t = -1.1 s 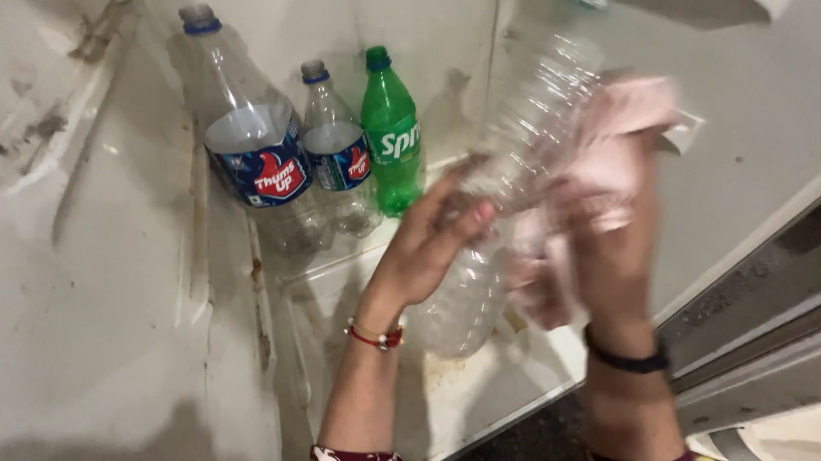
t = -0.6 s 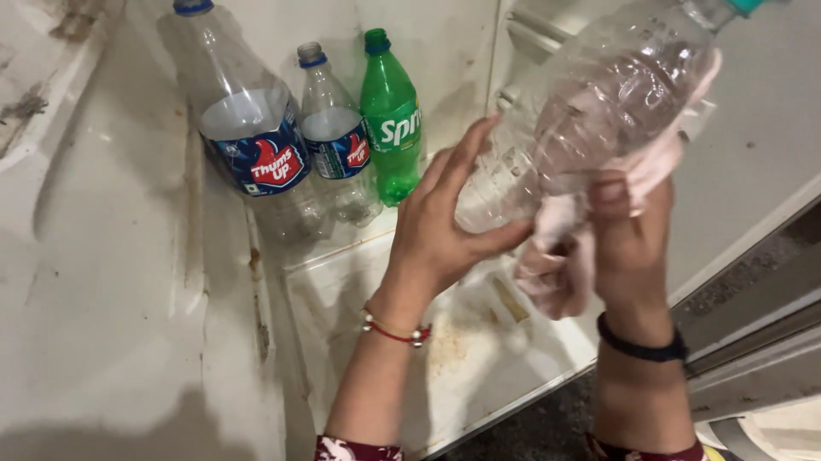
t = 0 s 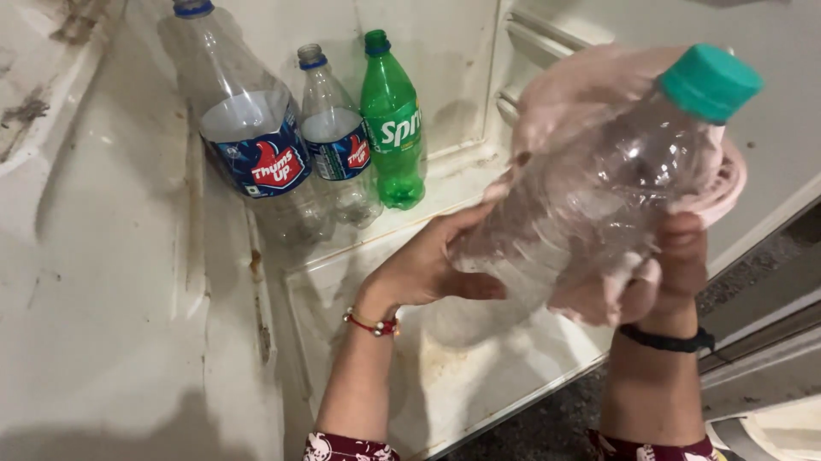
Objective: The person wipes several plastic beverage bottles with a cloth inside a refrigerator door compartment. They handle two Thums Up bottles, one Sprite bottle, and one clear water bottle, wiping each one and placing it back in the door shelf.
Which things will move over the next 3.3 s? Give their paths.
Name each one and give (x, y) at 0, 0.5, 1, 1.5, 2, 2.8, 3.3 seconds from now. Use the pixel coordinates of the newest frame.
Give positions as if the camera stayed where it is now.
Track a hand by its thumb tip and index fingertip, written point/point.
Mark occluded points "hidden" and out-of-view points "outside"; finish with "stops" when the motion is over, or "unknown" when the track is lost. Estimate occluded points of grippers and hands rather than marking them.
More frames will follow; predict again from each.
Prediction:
clear plastic bottle with teal cap: (584, 199) (552, 167) (480, 200) (461, 214) (503, 234) (468, 200) (495, 215)
pink cloth: (616, 173) (629, 168) (550, 150) (516, 177) (608, 166) (509, 200) (576, 183)
left hand: (509, 300)/(517, 193) (524, 257)/(496, 153) (513, 258)/(455, 129) (451, 181)/(433, 124) (506, 233)/(490, 147) (480, 182)/(422, 103) (497, 216)/(470, 134)
right hand: (631, 212)/(654, 132) (594, 171)/(631, 115) (512, 228)/(562, 146) (484, 252)/(505, 202) (579, 180)/(625, 142) (507, 256)/(505, 225) (566, 209)/(589, 175)

